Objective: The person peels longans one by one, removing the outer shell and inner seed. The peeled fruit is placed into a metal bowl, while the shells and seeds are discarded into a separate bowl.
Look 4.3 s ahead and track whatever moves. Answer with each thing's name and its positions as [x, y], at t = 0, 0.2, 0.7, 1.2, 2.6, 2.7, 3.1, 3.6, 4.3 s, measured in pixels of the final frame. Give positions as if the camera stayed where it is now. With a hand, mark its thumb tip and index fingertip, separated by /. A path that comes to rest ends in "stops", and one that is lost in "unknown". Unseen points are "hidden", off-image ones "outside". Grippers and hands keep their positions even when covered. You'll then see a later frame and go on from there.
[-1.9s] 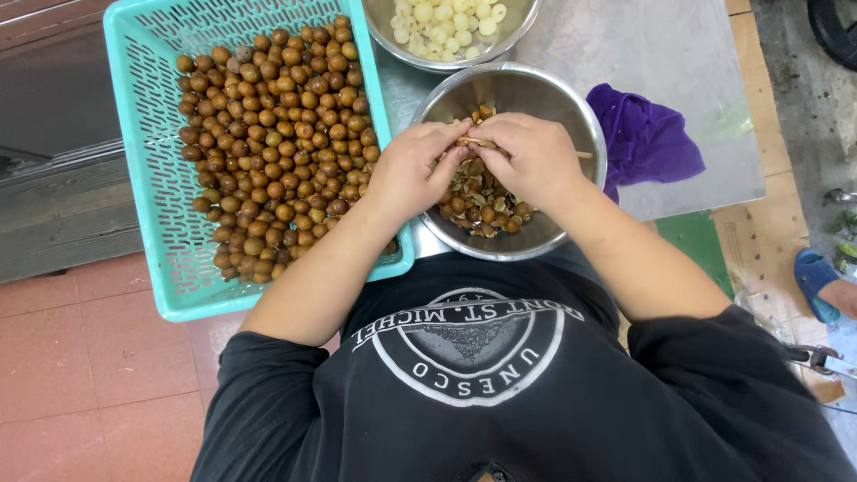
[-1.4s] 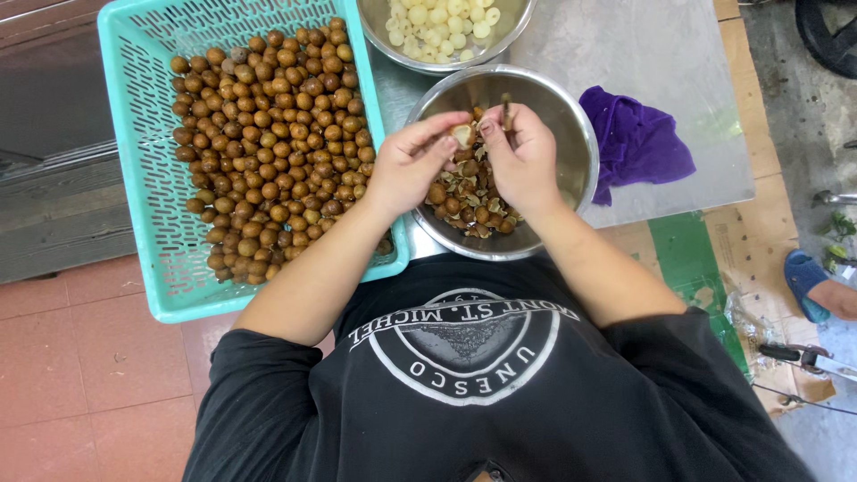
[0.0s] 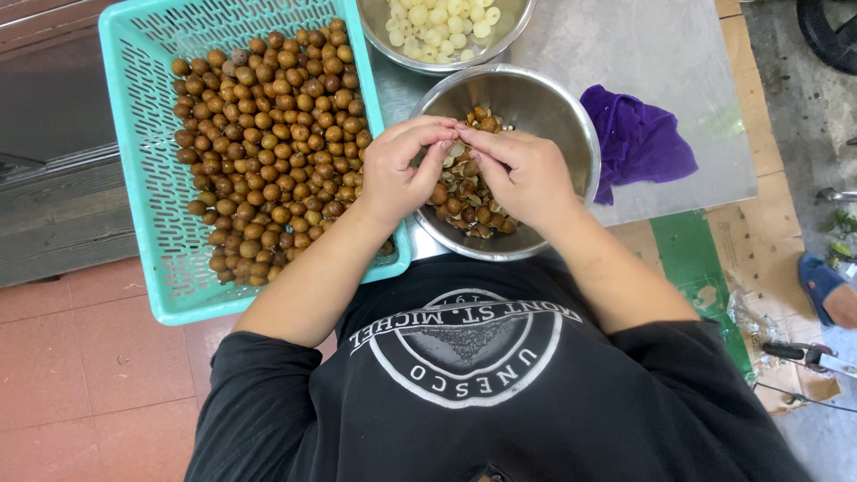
thin wooden-handled pitting tool: hidden hidden [463, 155] hidden [510, 89] [510, 98] [512, 115] [535, 132] [568, 156]
longan: [455, 145] [456, 138] [414, 117] [455, 121] hidden hidden hidden hidden hidden
left hand: [446, 140]/[450, 132] [443, 135]/[447, 129] [395, 114]/[400, 105] [439, 133]/[434, 122] [158, 204]/[100, 207] [23, 246]/outside [68, 239]/[36, 248] [52, 235]/[31, 242] [319, 74]/[329, 68]
right hand: [475, 156]/[462, 130] [475, 147]/[462, 122] [459, 152]/[452, 133] [478, 147]/[463, 97] [515, 97]/[516, 45] [509, 110]/[512, 58] [511, 133]/[516, 83] [518, 252]/[512, 215] [558, 167]/[570, 119]

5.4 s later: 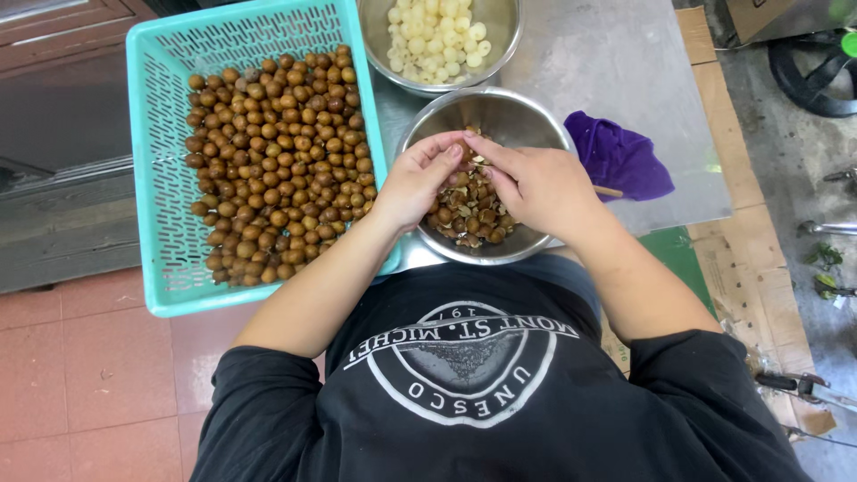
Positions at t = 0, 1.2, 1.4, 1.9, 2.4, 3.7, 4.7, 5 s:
thin wooden-handled pitting tool: [549, 174] [465, 163] [470, 161] [532, 179] [497, 171] [516, 174] [531, 180] [530, 177]
longan: [462, 151] [454, 164] [462, 173] [443, 163] [442, 145] [439, 145] [454, 170] [455, 166]
left hand: [457, 149]/[469, 136] [448, 158]/[455, 172] [451, 165]/[465, 179] [434, 161]/[447, 151] [430, 151]/[437, 130] [430, 151]/[435, 133] [446, 141]/[458, 172] [451, 153]/[454, 165]
right hand: [489, 174]/[466, 135] [473, 173]/[455, 147] [477, 159]/[462, 145] [486, 180]/[496, 167] [491, 175]/[482, 156] [472, 168]/[458, 146] [476, 177]/[474, 168] [475, 176]/[473, 167]

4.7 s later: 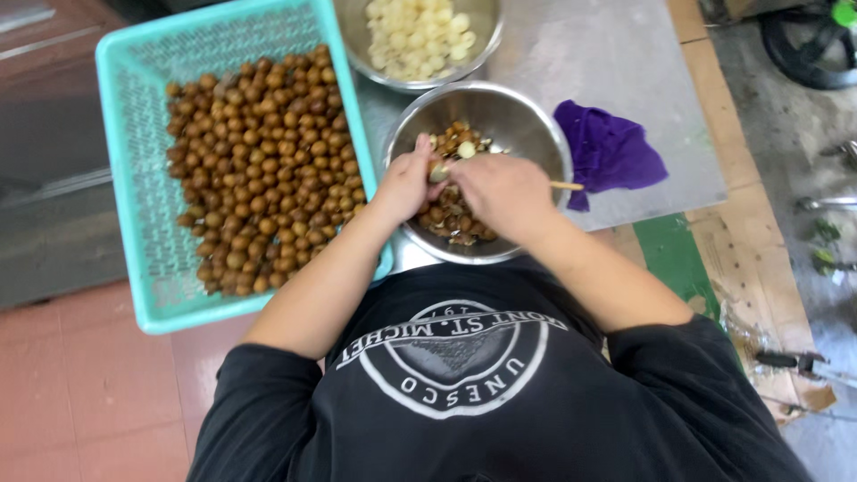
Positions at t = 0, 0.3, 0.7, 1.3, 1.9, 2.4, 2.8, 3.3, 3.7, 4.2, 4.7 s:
thin wooden-handled pitting tool: [516, 178] [513, 176] [462, 188] [464, 178] [483, 160] [477, 141] [491, 157] [512, 180] [507, 150] [503, 122] [521, 171]
longan: [439, 171] [438, 168] [449, 183] [445, 173] [451, 160] [446, 152] [439, 142] [440, 147] [463, 106] hidden hidden
left hand: [431, 142]/[446, 172] [434, 155]/[439, 166] [440, 166]/[439, 184] [439, 161]/[449, 181] [450, 173]/[451, 150] [432, 145]/[445, 137] [425, 144]/[432, 131] [428, 146]/[428, 142] [429, 151]/[436, 144] [298, 226]/[280, 187] [282, 250]/[236, 191]
right hand: [460, 179]/[457, 169] [458, 178]/[455, 168] [465, 187]/[464, 196] [477, 181]/[469, 187] [466, 165]/[467, 155] [467, 149]/[471, 147] [470, 163]/[465, 135] [465, 162]/[443, 129] [486, 115]/[484, 77] [513, 128]/[505, 108] [524, 176]/[513, 162]

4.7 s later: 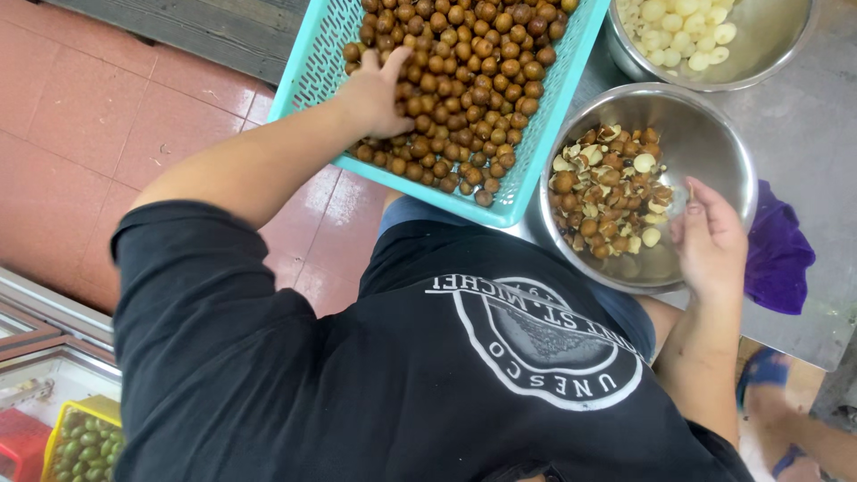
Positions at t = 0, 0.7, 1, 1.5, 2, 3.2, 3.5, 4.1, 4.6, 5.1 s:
thin wooden-handled pitting tool: [691, 198] [676, 240] [656, 209] [641, 213] [777, 236] [697, 185] [686, 181] [718, 230] [747, 239] [737, 238]
longan: hidden [499, 88] [499, 88] [537, 62] [682, 144] [657, 162] [670, 152] [662, 157] [668, 161] [636, 173]
left hand: [409, 130]/[404, 43] [440, 89]/[446, 70] [430, 88]/[438, 53] [538, 87]/[545, 53] [671, 141]/[699, 131] [657, 160]/[684, 149] [663, 156]/[693, 135] [663, 150]/[657, 160] [666, 162]/[681, 150] [662, 141]/[625, 177]
right hand: [691, 205]/[687, 184] [669, 209]/[662, 195] [650, 217]/[642, 199] [641, 220]/[631, 195] [709, 195]/[724, 137] [698, 204]/[716, 168] [686, 198]/[684, 184] [682, 194]/[695, 189] [699, 186]/[710, 188] [673, 196]/[681, 187]

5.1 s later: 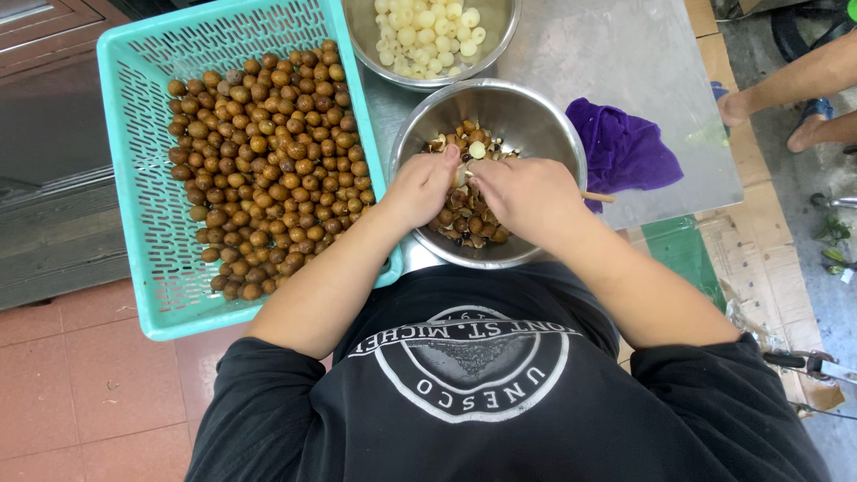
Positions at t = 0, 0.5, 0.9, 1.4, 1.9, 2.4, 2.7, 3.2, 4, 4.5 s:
thin wooden-handled pitting tool: [538, 186] [469, 176] [487, 161] [521, 154] [481, 150] [500, 148] [490, 131] [524, 168] [510, 168] [488, 130]
longan: [459, 174] [454, 172] [453, 149] [465, 147] [450, 133] [466, 149] [452, 138] [453, 135] [446, 142] [472, 113]
left hand: [449, 146]/[456, 181] [452, 143]/[458, 187] [446, 139]/[458, 151] [459, 158]/[470, 133] [442, 143]/[446, 116] [455, 154]/[458, 128] [438, 138]/[451, 124] [439, 140]/[444, 126] [436, 143]/[440, 124] [427, 121]/[430, 103]
right hand: [474, 184]/[476, 173] [474, 176]/[468, 193] [487, 165]/[483, 174] [479, 151]/[474, 138] [474, 154]/[476, 147] [478, 143]/[477, 136] [478, 148]/[483, 150] [482, 161]/[462, 115] [468, 158]/[446, 130] [484, 131]/[475, 95]

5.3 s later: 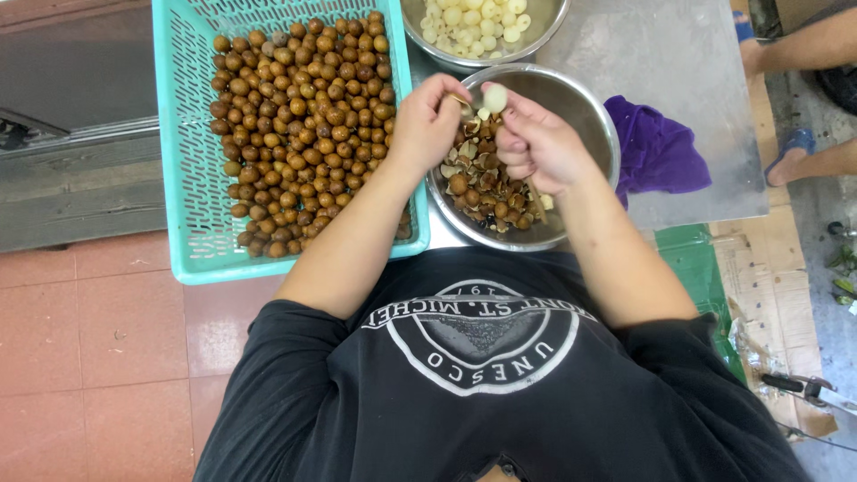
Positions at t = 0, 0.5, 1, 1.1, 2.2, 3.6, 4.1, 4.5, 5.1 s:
thin wooden-handled pitting tool: [463, 103] [496, 117] [529, 131] [531, 131] [578, 175] [517, 161] [514, 158] [557, 188] [569, 187]
left hand: [456, 100]/[467, 95] [388, 171]/[397, 164] [384, 212]/[397, 191] [379, 206]/[385, 184] [476, 142]/[495, 141] [482, 150]/[494, 127] [491, 156]/[495, 131] [490, 146]/[498, 138] [489, 136]/[493, 162]
right hand: [509, 113]/[488, 87] [551, 74]/[551, 63] [531, 144]/[525, 100] [535, 145]/[526, 108] [518, 172]/[493, 131] [520, 166]/[518, 158] [521, 161]/[520, 155] [513, 166]/[520, 160] [507, 174]/[520, 171]

